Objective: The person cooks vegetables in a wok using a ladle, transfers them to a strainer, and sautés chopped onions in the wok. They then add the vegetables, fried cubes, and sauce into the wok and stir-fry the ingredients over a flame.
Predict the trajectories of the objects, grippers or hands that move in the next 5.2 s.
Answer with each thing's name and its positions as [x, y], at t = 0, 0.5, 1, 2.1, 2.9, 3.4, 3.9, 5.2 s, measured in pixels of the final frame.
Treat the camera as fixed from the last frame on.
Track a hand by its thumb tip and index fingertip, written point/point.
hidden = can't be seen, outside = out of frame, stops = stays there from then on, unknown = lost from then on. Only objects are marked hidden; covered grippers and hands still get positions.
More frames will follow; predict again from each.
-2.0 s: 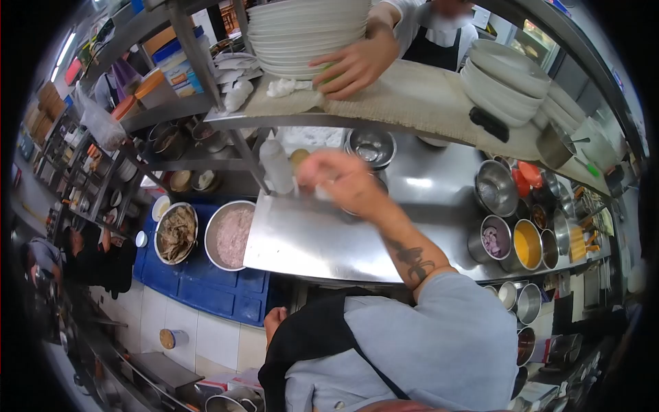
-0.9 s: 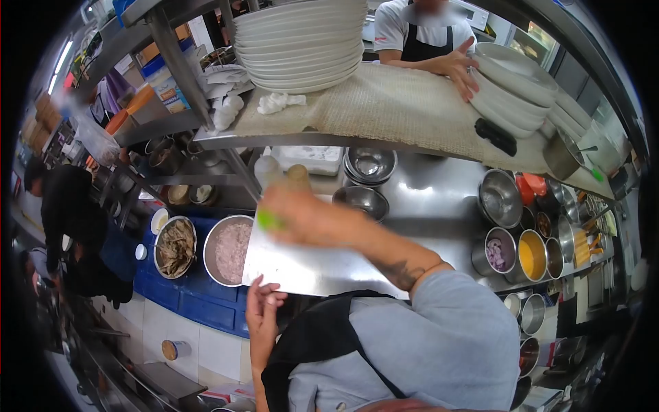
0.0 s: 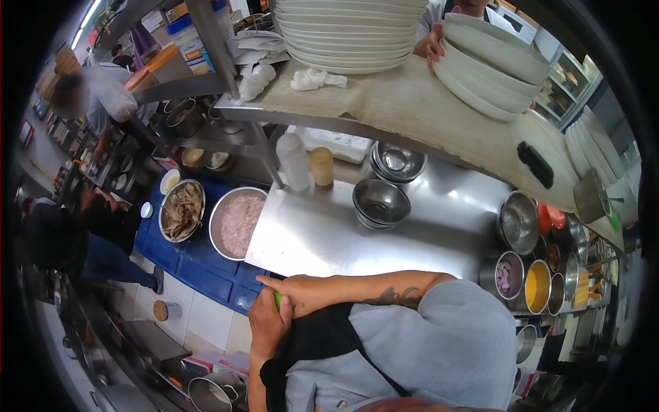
large green lime piece: [277, 301] [280, 311] [273, 314] [202, 388] [214, 406] [208, 398] [181, 384] [210, 410]
small green lime piece: hidden hidden hidden [257, 316] [259, 320] [260, 322] [262, 326] [264, 332]
left hand: [285, 296]/[275, 294] [272, 299]/[260, 292] [237, 314]/[246, 316] [260, 314]/[266, 314] [264, 316]/[269, 319] [266, 318]/[267, 322] [269, 320]/[267, 322] [270, 326]/[269, 331]
right hand: [287, 312]/[256, 275] [283, 319]/[246, 279] [280, 323]/[251, 301] [199, 384]/[174, 373] [219, 411]/[186, 397] outside/[189, 402] [184, 392]/[148, 376] outside

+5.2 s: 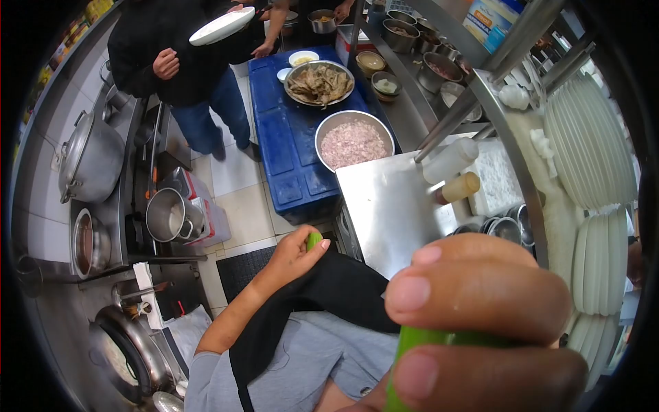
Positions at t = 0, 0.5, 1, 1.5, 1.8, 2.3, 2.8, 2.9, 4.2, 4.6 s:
large green lime piece: [432, 345] [391, 285] [389, 361] [404, 346] [386, 328] [407, 354] [346, 198] [331, 204] [366, 260] [364, 254]
small green lime piece: [314, 241] [313, 240] [313, 239] [315, 239] [316, 237] [315, 237] [296, 225] [296, 226] hidden hidden
left hand: [327, 244]/[318, 244] [326, 244]/[318, 235] [325, 241]/[320, 237] [327, 247]/[322, 227] [328, 246]/[323, 226] [328, 247]/[321, 230] [308, 239]/[300, 206] [310, 243]/[302, 211] [365, 267]/[370, 244] [361, 257]/[376, 239]
right hand: [350, 379]/[417, 360] [270, 319]/[329, 269] [279, 374]/[333, 366] [301, 379]/[358, 371] [293, 361]/[341, 348] [326, 392]/[411, 399] [311, 203]/[321, 182] [306, 210]/[311, 194] [382, 225]/[361, 232] [374, 221]/[356, 224]

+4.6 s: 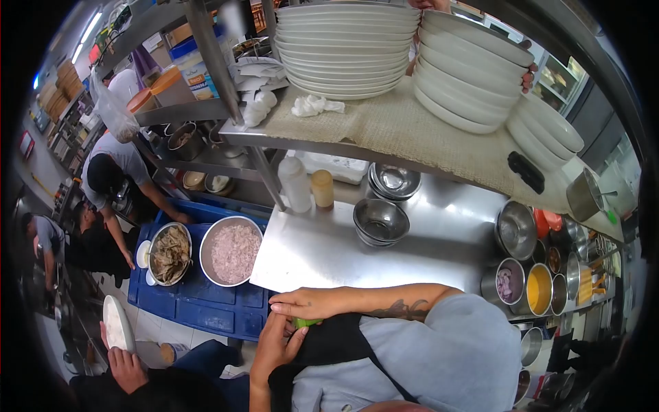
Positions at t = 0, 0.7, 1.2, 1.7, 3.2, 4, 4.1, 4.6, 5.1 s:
large green lime piece: [306, 321] [327, 206] [385, 114] [384, 120] stops
left hand: [301, 329]/[295, 310] [304, 313]/[280, 287] [300, 322]/[274, 300] [224, 345]/[234, 321] outside outside outside outside outside
right hand: [275, 307]/[277, 315] [320, 228]/[311, 185] [380, 120]/[395, 80] [246, 360]/[221, 348] outside outside outside outside outside

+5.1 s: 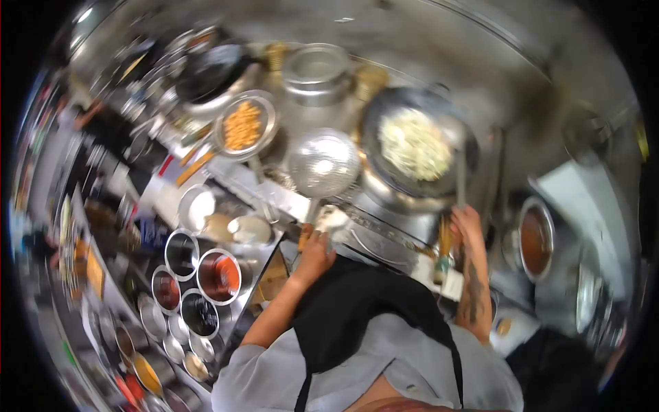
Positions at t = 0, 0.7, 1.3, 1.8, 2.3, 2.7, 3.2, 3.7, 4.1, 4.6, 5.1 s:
long steel ladle: [460, 175] [437, 182] [441, 192] [430, 170] [434, 177] [437, 169] [458, 192] [462, 208] [464, 200] [460, 180] [452, 188]
folded white cloth: [332, 220] [336, 221] [324, 233] [324, 240] [325, 244] [336, 243] [329, 239] [343, 228] [352, 234] [337, 240] [326, 240]
left hand: [333, 251]/[326, 232] [335, 231]/[327, 208] [327, 238]/[330, 222] [334, 248]/[332, 232] [337, 250]/[335, 237] [346, 252]/[343, 240] [343, 245]/[338, 232] [352, 237]/[346, 225] [365, 246]/[359, 234] [351, 247]/[349, 235] [332, 232]/[332, 234]
right hand: [455, 209]/[455, 210] [443, 217]/[442, 221] [452, 245]/[454, 234] [436, 222]/[443, 209] [448, 230]/[453, 215] [442, 220]/[447, 210] [447, 233]/[453, 224] [451, 258]/[459, 242] [455, 261]/[463, 245] [456, 225]/[461, 218] [443, 223]/[444, 221]

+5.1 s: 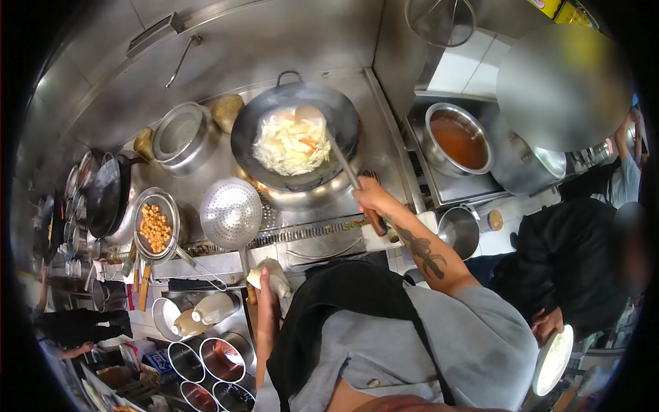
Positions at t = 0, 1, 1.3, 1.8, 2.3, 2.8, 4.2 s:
long steel ladle: [340, 157] [334, 158] [336, 158] [321, 140] [335, 150] [347, 171] [343, 160]
folded white cloth: [268, 277] [270, 265] [277, 266] [277, 273] [271, 278] [283, 269] [276, 272]
left hand: [264, 270]/[268, 269] [263, 261]/[267, 260] [278, 258]/[279, 256] [284, 270]/[283, 263] [277, 274]/[275, 268] [295, 267]/[288, 258] [286, 270]/[279, 262]
right hand: [353, 192]/[354, 190] [359, 198]/[355, 188] [363, 200]/[357, 186] [333, 166]/[333, 163] [393, 195]/[384, 173] [401, 210]/[394, 191] [377, 202]/[377, 186]

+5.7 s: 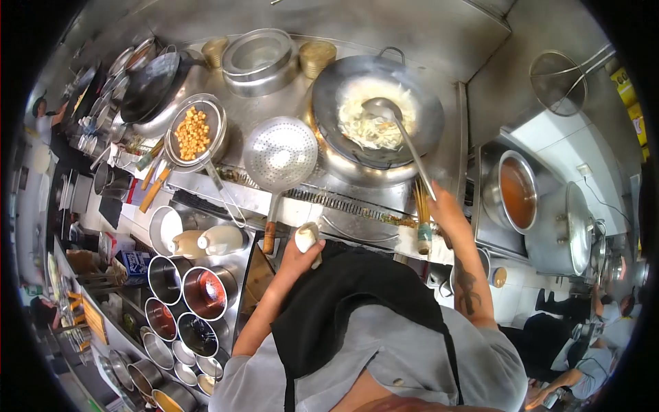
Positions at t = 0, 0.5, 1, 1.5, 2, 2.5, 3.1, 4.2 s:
long steel ladle: [410, 149] [410, 152] [416, 153] [422, 179] [415, 154] [411, 124] [415, 153] [441, 139]
folded white cloth: [307, 239] [304, 239] [310, 237] [321, 232] [323, 235] [316, 240] [319, 237] [322, 237]
left hand: [322, 244]/[312, 230] [319, 248]/[307, 229] [324, 246]/[314, 226] [334, 242]/[324, 220] [337, 245]/[326, 222] [330, 248]/[318, 227] [333, 245]/[321, 223] [336, 247]/[325, 225]
right hand: [428, 199]/[430, 181] [428, 201]/[431, 186] [434, 207]/[437, 190] [449, 239]/[454, 220] [417, 193]/[416, 191] [412, 152]/[413, 150] [445, 217]/[447, 196] [445, 188]/[450, 178]

